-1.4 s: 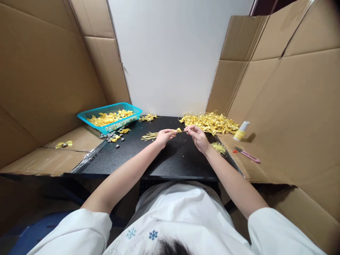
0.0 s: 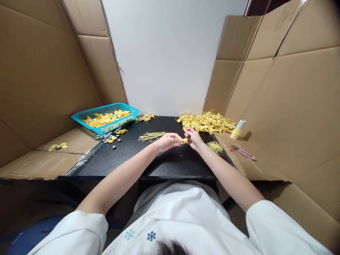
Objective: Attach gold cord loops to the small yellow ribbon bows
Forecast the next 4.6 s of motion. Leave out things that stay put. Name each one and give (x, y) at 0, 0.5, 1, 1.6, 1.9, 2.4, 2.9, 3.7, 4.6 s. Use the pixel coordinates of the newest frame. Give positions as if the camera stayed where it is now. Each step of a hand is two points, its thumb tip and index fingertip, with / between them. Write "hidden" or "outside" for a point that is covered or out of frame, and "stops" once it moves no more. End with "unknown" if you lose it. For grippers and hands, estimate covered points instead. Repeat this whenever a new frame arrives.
small yellow ribbon bow: (184, 140) (177, 130) (178, 131) stops
left hand: (183, 141)/(180, 140) (174, 132)/(173, 130) (176, 133)/(175, 131) (179, 133)/(176, 133) (180, 134)/(176, 134) (182, 135)/(178, 135) (182, 137)/(178, 137) (178, 134)/(173, 133) (177, 134)/(175, 133)
right hand: (182, 129)/(185, 131) (181, 135)/(181, 138) (180, 136)/(180, 138) (188, 129)/(185, 135) (179, 134)/(187, 135) (182, 134)/(188, 135) (182, 134)/(185, 135) (179, 134)/(184, 143) (182, 135)/(178, 139)

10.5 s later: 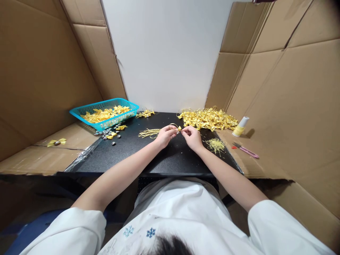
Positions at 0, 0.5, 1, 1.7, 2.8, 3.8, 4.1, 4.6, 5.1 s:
thin gold cord: (174, 124) (177, 128) (179, 127) (182, 130) (176, 123) stops
right hand: (181, 131)/(180, 132) (180, 131)/(179, 131) (181, 129)/(180, 131) (192, 119)/(190, 122) (181, 133)/(179, 133) (181, 134)/(179, 136) stops

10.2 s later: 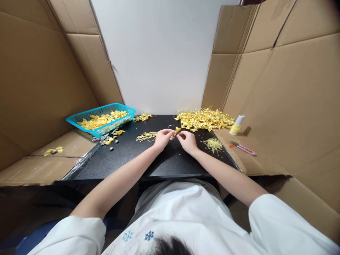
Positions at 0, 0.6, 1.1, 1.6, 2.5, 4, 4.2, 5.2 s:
small yellow ribbon bow: (177, 130) (177, 133) (178, 135) (177, 136) (177, 141) (174, 138) stops
thin gold cord: (172, 125) (178, 129) (180, 130) (179, 132) (178, 135) (177, 133) (178, 133) hidden
left hand: (176, 131)/(175, 133) (176, 134)/(175, 135) (175, 136)/(175, 137) (176, 136)/(174, 136) (181, 138)/(178, 138) (180, 133)/(179, 133) stops
right hand: (177, 136)/(177, 138) (177, 132)/(176, 132) (188, 120)/(187, 122) (184, 122)/(184, 124) (176, 130)/(177, 128) (177, 133)/(176, 134) (177, 135)/(178, 135) (176, 138)/(177, 136)

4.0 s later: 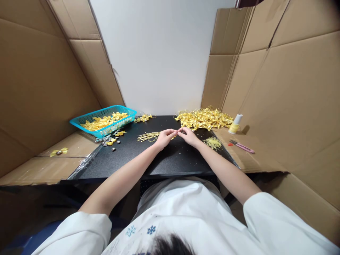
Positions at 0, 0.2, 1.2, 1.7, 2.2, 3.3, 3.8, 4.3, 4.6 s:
left hand: (179, 133)/(178, 133) (178, 133)/(178, 134) (179, 135)/(178, 137) (176, 137)/(177, 136) (175, 138)/(175, 135) (173, 138)/(172, 134) (173, 137)/(173, 138) stops

